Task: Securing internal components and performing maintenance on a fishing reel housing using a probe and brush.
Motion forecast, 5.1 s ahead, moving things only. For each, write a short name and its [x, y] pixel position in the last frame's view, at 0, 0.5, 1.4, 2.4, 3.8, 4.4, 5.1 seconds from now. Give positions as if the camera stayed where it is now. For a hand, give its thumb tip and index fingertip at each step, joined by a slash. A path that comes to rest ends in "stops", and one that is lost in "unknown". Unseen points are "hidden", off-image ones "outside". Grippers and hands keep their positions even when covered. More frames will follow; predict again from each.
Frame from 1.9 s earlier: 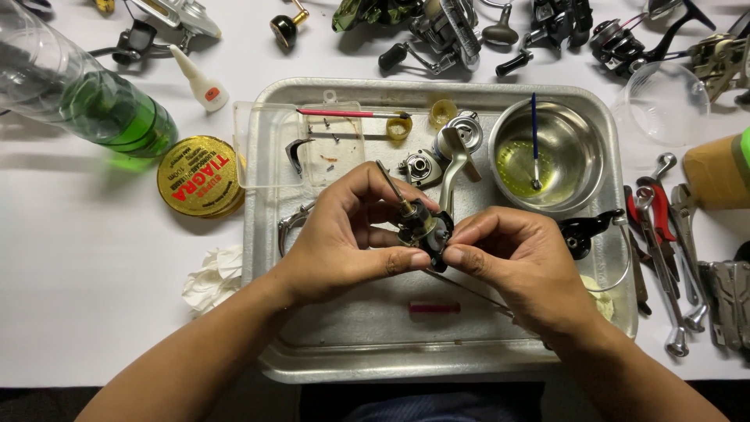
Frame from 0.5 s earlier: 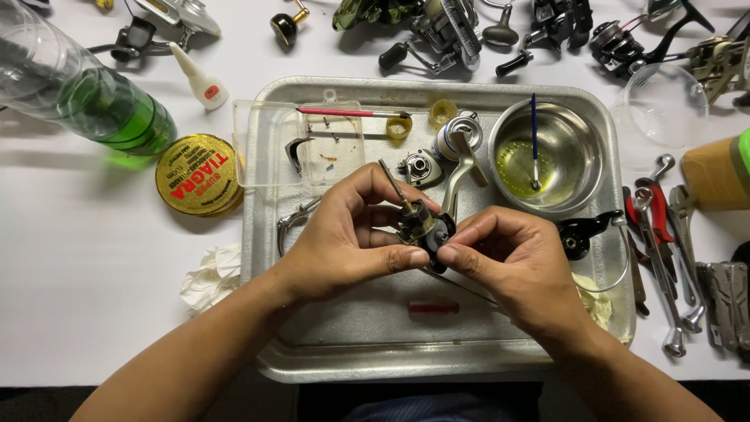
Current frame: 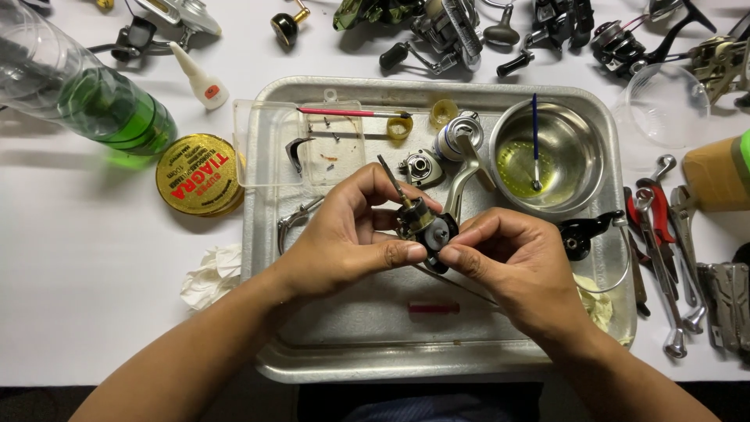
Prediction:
long screwdriver with clear and red handle: [495, 305] [495, 305] [495, 305] [484, 304] [507, 323] [616, 263] [483, 317]
left hand: [421, 254]/[401, 211] [420, 250]/[402, 209] [413, 235]/[395, 195] [412, 235]/[390, 196] [412, 238]/[392, 196] [415, 242]/[395, 200] [414, 244]/[396, 203]
right hand: [443, 253]/[455, 251] [452, 251]/[463, 252] [530, 327]/[540, 316] [489, 307]/[515, 312] [540, 337]/[549, 329] [703, 281]/[683, 260] [513, 326]/[512, 316]

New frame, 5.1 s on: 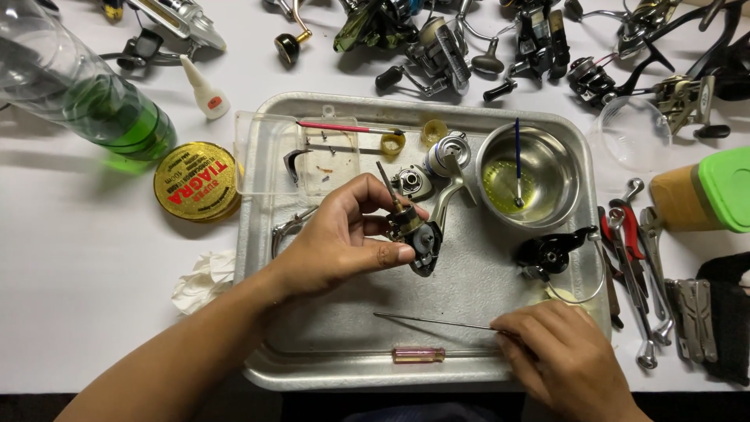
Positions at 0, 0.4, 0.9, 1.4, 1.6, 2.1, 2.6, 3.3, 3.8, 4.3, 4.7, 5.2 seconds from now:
left hand: [408, 255]/[391, 216] [414, 262]/[397, 219] [412, 266]/[402, 221] [412, 265]/[396, 222] [414, 265]/[397, 220] [413, 264]/[394, 219] [412, 264]/[391, 219] [417, 265]/[394, 219] [423, 275]/[399, 224] [427, 280]/[400, 230] [429, 281]/[402, 229] [425, 277]/[406, 223]
right hand: [499, 337]/[497, 327] [484, 329]/[491, 319] [440, 265]/[441, 263] [474, 263]/[474, 259] [477, 262]/[477, 258] [449, 270]/[452, 268] [442, 269]/[444, 269] [434, 270]/[445, 268] [434, 265]/[448, 266] [434, 268]/[452, 268] [434, 267]/[455, 268] [432, 262]/[450, 271]

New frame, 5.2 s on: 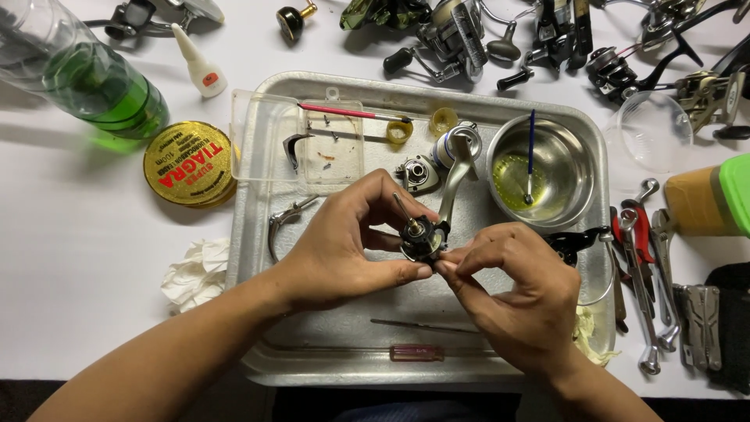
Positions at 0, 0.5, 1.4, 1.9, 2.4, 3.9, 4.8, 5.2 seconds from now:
long screwdriver with clear and red handle: [461, 329] [461, 329] [461, 329] [467, 335] [565, 347] [581, 298] [590, 276] [587, 272]
left hand: [430, 278]/[412, 219] [426, 274]/[409, 218] [417, 256]/[397, 209] [416, 253]/[396, 207] [416, 254]/[398, 210] [417, 258]/[400, 214] [418, 263]/[400, 214] [418, 265]/[402, 215]
right hand: [438, 261]/[457, 272] [439, 265]/[463, 277] [526, 342]/[528, 330] [498, 341]/[507, 334] [625, 368]/[618, 342] [645, 327]/[671, 298] [634, 298]/[647, 273] [640, 297]/[656, 249]

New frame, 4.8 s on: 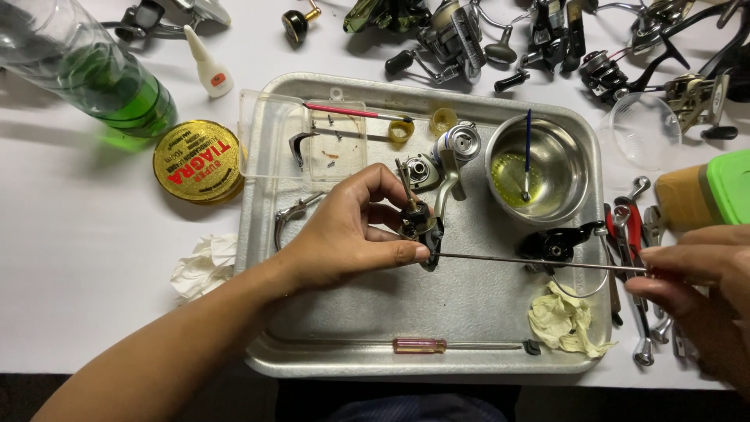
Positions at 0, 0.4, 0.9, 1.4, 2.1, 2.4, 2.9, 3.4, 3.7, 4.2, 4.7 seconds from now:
open fishing reel housing: [427, 223] [424, 222] [425, 223] [424, 223] [429, 224] [432, 221] [430, 222] [428, 220] [426, 222] [406, 216] [400, 218]
long screwdriver with clear and red handle: [586, 265] [582, 260] [579, 256] [578, 256] [579, 264] [585, 262] [589, 268] [590, 273] [586, 270] [557, 274] [546, 277]
left hand: [422, 254]/[405, 208] [423, 256]/[406, 209] [423, 254]/[406, 208] [425, 254]/[407, 207] [429, 256]/[410, 210] [430, 257]/[411, 210] [430, 259]/[413, 211] [430, 251]/[410, 208] [426, 239]/[412, 208] [401, 191]/[396, 190] [402, 193]/[397, 192]
right hand: [627, 286]/[639, 263] [633, 284]/[647, 239] [650, 281]/[650, 235] [636, 279]/[652, 246] [633, 281]/[622, 240] [630, 282]/[660, 255] [631, 288]/[656, 260] [630, 298]/[656, 252] [633, 302]/[659, 249] [603, 303]/[632, 266] [595, 310]/[603, 267]

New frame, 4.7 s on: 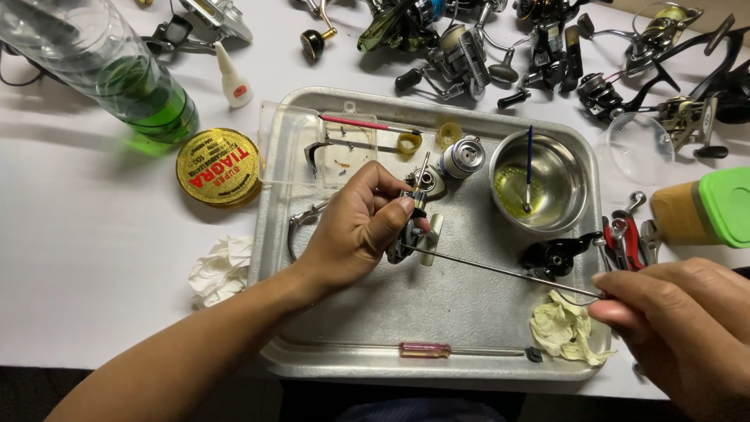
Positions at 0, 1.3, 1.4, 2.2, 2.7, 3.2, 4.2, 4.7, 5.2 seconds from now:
open fishing reel housing: [409, 225] [403, 218] [403, 220] [402, 219] [402, 220] [406, 217] [412, 191] [404, 187] [415, 197]
long screwdriver with clear and red handle: [546, 282] [512, 285] [512, 287] [509, 285] [506, 285] [526, 287] [469, 309] stops
left hand: [411, 202]/[405, 201] [410, 204]/[401, 200] [408, 205]/[402, 201] [405, 206]/[395, 202] [404, 209]/[397, 201] [399, 203]/[401, 194] [381, 167]/[396, 156] [372, 168]/[383, 152] [388, 177]/[397, 163]
right hand: [592, 314]/[600, 274] [547, 300]/[518, 274] [548, 300]/[518, 274] [545, 302]/[513, 277] [548, 303]/[512, 277] [557, 308]/[534, 277] [495, 313]/[494, 308] [586, 322]/[586, 310] [566, 332]/[572, 312]

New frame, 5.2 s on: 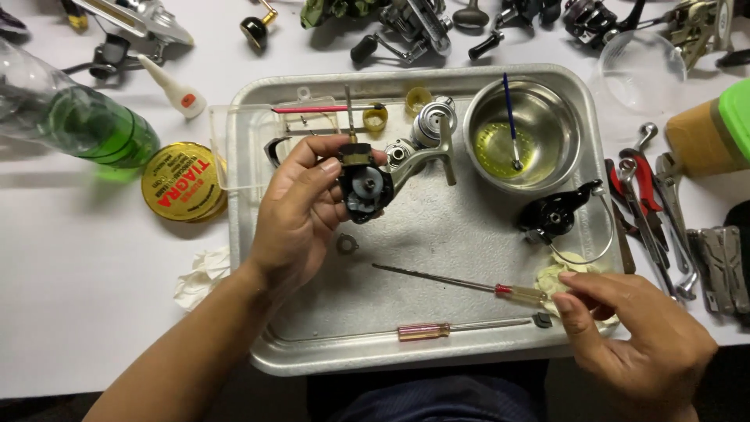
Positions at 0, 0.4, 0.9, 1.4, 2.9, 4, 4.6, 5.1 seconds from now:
open fishing reel housing: [373, 181] [358, 174] [278, 126] [229, 118] [300, 138] [392, 196] stops
pink-handled paintbrush: [328, 109] [328, 109] [328, 109] [312, 109] [449, 69] [486, 256] [469, 257] [471, 270]
left hand: [337, 165]/[348, 148] [316, 160]/[329, 141] [229, 135]/[236, 108] [178, 136]/[176, 107] [257, 143]/[262, 114] [358, 193]/[366, 167] stops
right hand: [560, 299]/[566, 277] [564, 290]/[568, 275] [549, 183]/[557, 169] [304, 99]/[326, 103] [405, 85]/[418, 72] [456, 265]/[462, 251] [440, 261]/[446, 247] [428, 275]/[443, 265]

